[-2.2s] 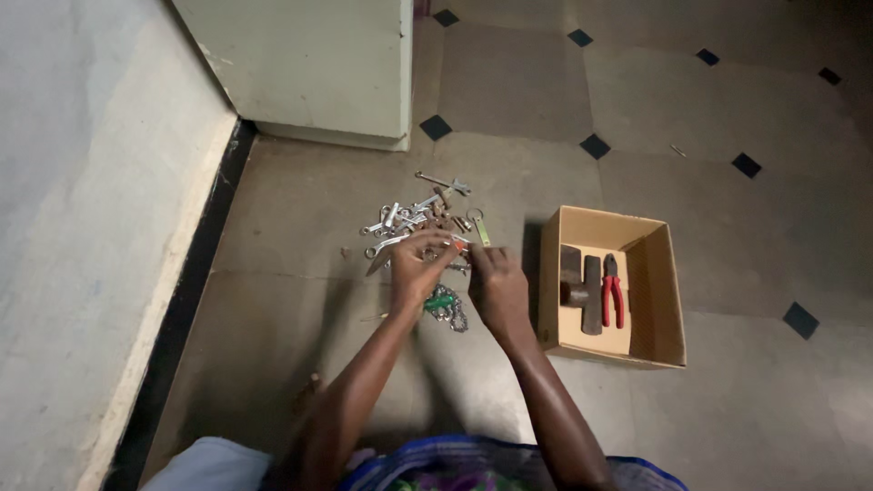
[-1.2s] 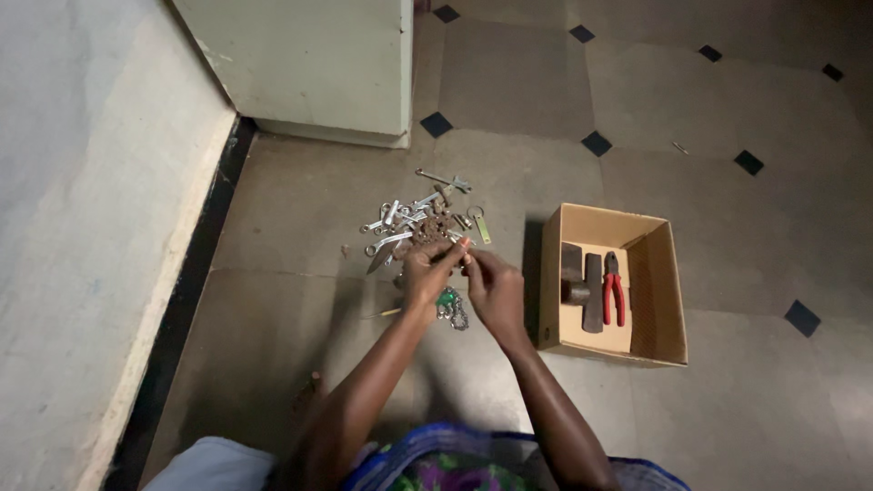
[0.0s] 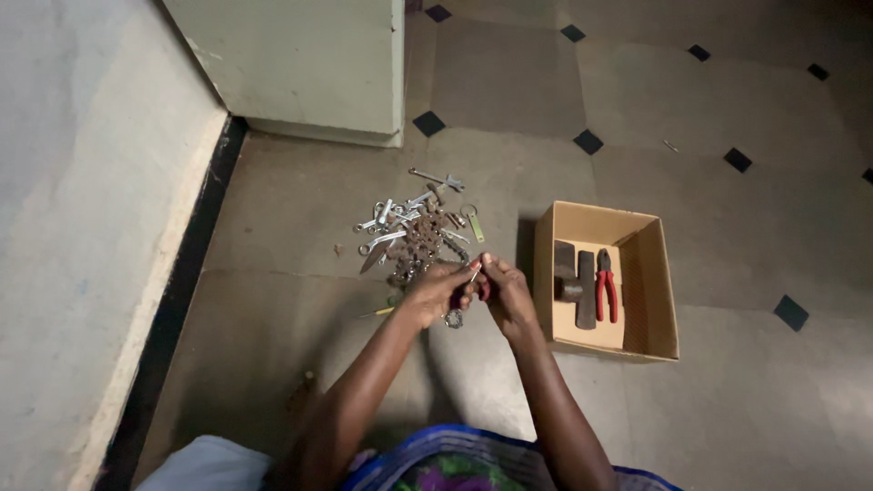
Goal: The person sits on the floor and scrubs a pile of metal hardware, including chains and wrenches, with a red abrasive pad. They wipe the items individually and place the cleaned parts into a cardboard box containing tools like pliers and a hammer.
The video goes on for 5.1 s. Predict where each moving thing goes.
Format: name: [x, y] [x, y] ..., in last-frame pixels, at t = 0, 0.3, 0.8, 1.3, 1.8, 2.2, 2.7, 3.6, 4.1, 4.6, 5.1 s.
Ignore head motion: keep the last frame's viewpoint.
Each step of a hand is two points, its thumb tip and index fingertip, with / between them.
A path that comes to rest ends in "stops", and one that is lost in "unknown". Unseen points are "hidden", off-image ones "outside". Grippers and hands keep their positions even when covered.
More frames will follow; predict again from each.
red abrasive pad: hidden hidden hidden hidden hidden hidden hidden hidden hidden [448, 294] [457, 269]
thin silver nail: [475, 274] [470, 267] [474, 267] [463, 268] [467, 272] [579, 284] hidden hidden hidden hidden [563, 337]
left hand: [476, 267]/[479, 279] [478, 269]/[472, 277] [480, 269]/[478, 277] [473, 270]/[463, 272] [471, 279]/[467, 270] [467, 281]/[468, 274] [452, 279]/[452, 271] [351, 259]/[349, 236] [368, 276]/[364, 267] [382, 269]/[375, 268] [437, 257]/[439, 254]
right hand: [487, 256]/[477, 265] [480, 259]/[474, 261] [489, 259]/[478, 260] [477, 264]/[475, 260] [482, 268]/[481, 263] [582, 281]/[590, 276] [577, 290]/[583, 285] [438, 317]/[436, 317] [432, 318]/[431, 316] [446, 291]/[445, 289] [472, 280]/[471, 236]

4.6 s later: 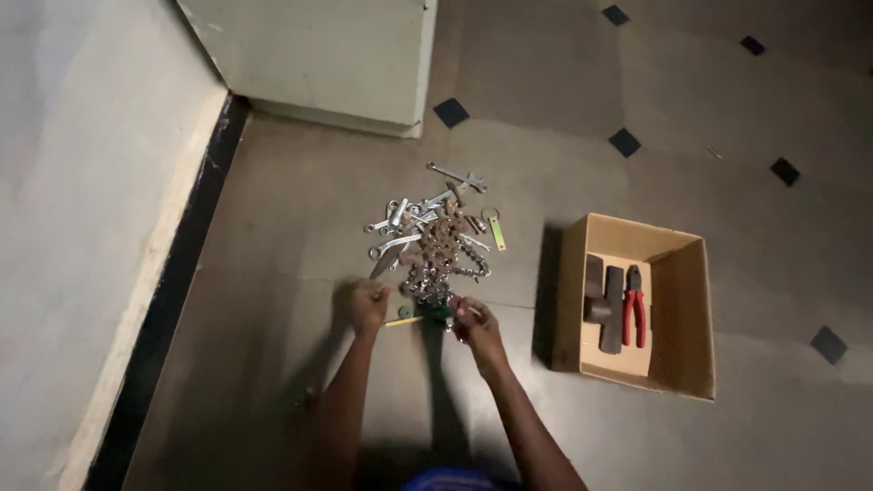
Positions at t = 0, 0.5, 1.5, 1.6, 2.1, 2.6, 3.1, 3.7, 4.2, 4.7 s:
red abrasive pad: [461, 312] [477, 297] [455, 303] [458, 307] [462, 311] [455, 314] [449, 311] [449, 311] [457, 313] [461, 319]
left hand: [393, 280]/[385, 278] [454, 277]/[455, 272] [443, 283]/[443, 298] [454, 286]/[443, 304] [449, 275]/[445, 300] [451, 273]/[454, 302] [447, 271]/[445, 295] [443, 270]/[443, 299] [446, 277]/[439, 295] [452, 292]/[446, 310]
right hand: [459, 310]/[458, 306] [491, 309]/[495, 264] [455, 313]/[456, 295] [457, 305]/[449, 297] [458, 312]/[458, 299] [457, 318]/[460, 302] [452, 317]/[454, 305] [450, 317]/[456, 309] [450, 315]/[455, 310] [462, 303]/[457, 313]

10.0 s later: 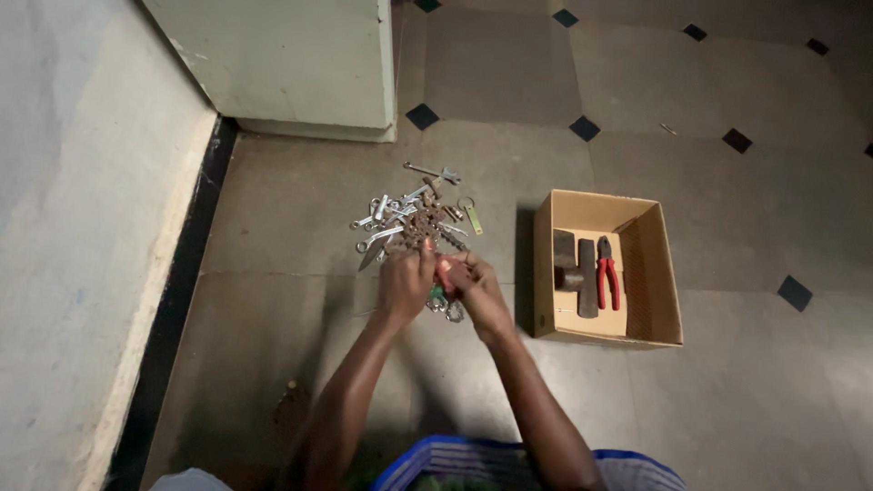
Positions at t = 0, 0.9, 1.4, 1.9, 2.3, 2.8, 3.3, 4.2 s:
red abrasive pad: [447, 274] [444, 265] [449, 275] [461, 256] [439, 268] [431, 267] [477, 291] [535, 279]
left hand: [429, 244]/[431, 273] [432, 239]/[432, 266] [434, 247]/[436, 269] [420, 240]/[436, 251] [418, 241]/[435, 265] [419, 251]/[432, 271] [465, 272]/[459, 293] [472, 291]/[460, 297]
right hand: [445, 264]/[443, 266] [444, 268]/[448, 257] [447, 262]/[439, 262] [463, 257]/[460, 251] [437, 269]/[438, 256] [436, 279]/[433, 273] [475, 284]/[472, 286] [530, 277]/[531, 268]

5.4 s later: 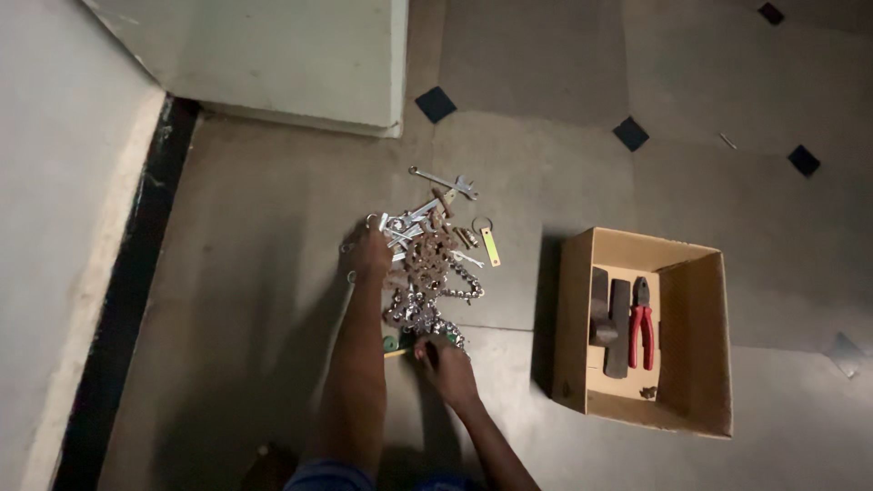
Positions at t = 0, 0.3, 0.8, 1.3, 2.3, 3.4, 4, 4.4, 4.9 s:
red abrasive pad: [427, 353] [425, 359] [422, 357] [514, 356] [478, 388] [442, 363] [455, 362] [417, 368] [432, 359]
silver T-handle socket wrench: [382, 224] [383, 231] [358, 246] [400, 373] outside outside outside outside outside
left hand: [385, 243]/[373, 220] [384, 247]/[374, 223] [362, 219]/[344, 212] [374, 273]/[372, 285] [406, 383]/[419, 378] [389, 368]/[402, 361] [398, 374]/[413, 370] [392, 364]/[412, 364] [372, 367]/[391, 368]
right hand: [421, 350]/[422, 348] [419, 356]/[419, 349] [416, 352]/[414, 353] [517, 351]/[520, 330] [475, 394]/[483, 375] [441, 362]/[445, 347] [452, 363]/[461, 345] [424, 384]/[419, 357] [430, 362]/[437, 344]

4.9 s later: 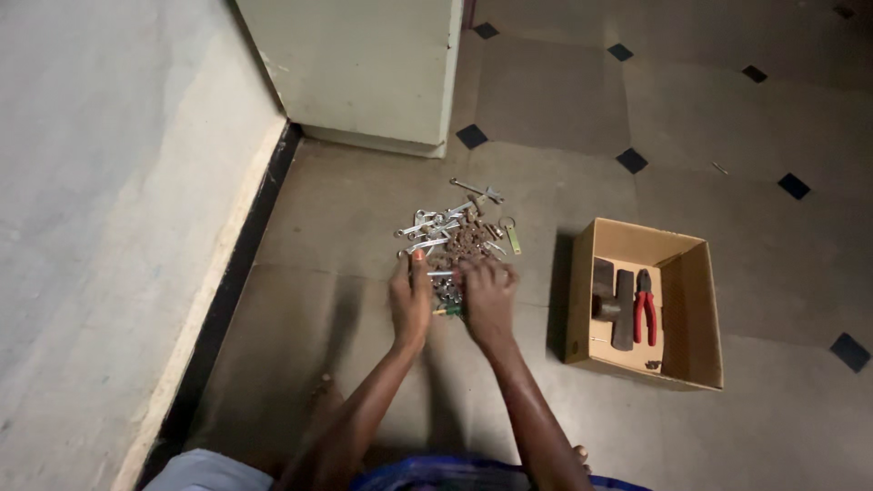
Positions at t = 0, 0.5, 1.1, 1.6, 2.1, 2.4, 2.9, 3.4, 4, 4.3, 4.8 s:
red abrasive pad: [458, 274] [478, 268] [485, 271] [450, 280] [463, 290] [464, 287] [466, 281] [433, 295] [443, 272] [456, 269] [505, 260]
silver T-handle socket wrench: [438, 274] [441, 268] [445, 267] [445, 279] [441, 232] [441, 252] [449, 281] hidden hidden hidden [453, 267]
left hand: [418, 255]/[429, 267] [414, 249]/[428, 266] [414, 247]/[429, 264] [432, 257]/[442, 265] [446, 241]/[451, 232] [420, 241]/[447, 265] [446, 253]/[457, 267] [444, 268]/[453, 261] [451, 264]/[460, 271] [448, 261]/[459, 276] [436, 246]/[448, 272]
right hand: [457, 277]/[462, 262] [478, 270]/[483, 256] [488, 274]/[493, 256] [454, 289]/[448, 267] [467, 286]/[462, 288] [446, 304]/[442, 301] [472, 274]/[455, 260] [444, 288]/[426, 278] [455, 279]/[448, 257] [474, 268]/[467, 253] [522, 256]/[503, 263]

